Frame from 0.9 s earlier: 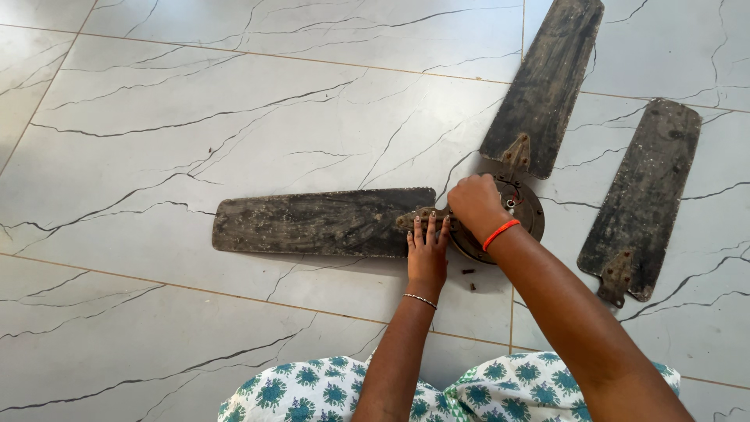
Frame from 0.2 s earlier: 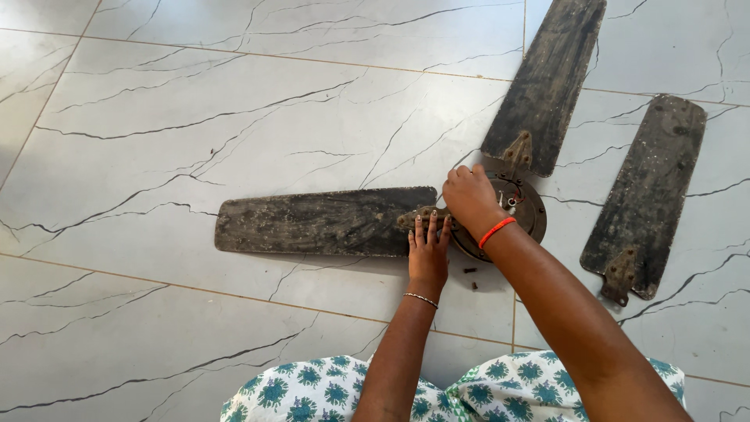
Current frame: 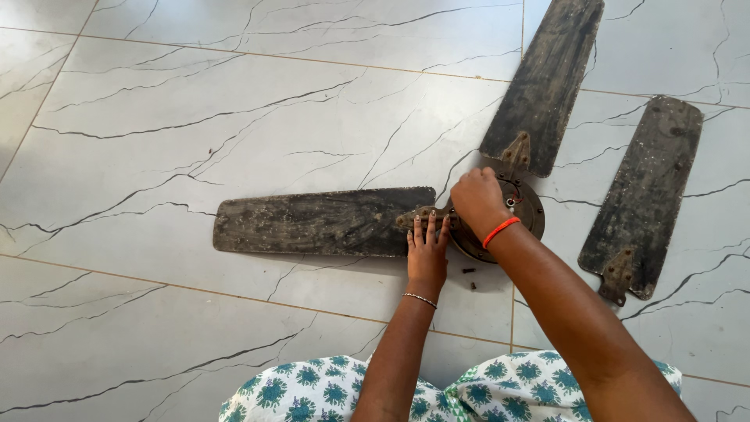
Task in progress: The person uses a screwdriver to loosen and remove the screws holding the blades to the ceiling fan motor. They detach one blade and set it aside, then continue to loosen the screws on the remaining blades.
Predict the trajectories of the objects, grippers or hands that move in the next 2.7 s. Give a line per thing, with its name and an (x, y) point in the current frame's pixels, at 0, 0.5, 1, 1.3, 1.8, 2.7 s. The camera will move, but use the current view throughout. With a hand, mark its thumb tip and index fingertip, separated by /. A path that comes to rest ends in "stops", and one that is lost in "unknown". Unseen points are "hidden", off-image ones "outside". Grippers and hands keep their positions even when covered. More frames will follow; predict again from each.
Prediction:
thin metal-shaft screwdriver: (450, 204) (444, 199) (447, 202) (453, 202) (468, 189) (466, 177)
left hand: (446, 260)/(446, 218) (444, 260)/(445, 218) (442, 258)/(445, 217) (443, 260)/(444, 217) (441, 259)/(443, 217) (444, 224)/(435, 221)
right hand: (465, 197)/(469, 195) (456, 196)/(454, 195) (460, 201)/(463, 197) (466, 198)/(468, 201) (478, 193)/(477, 189) (469, 181)/(476, 181)

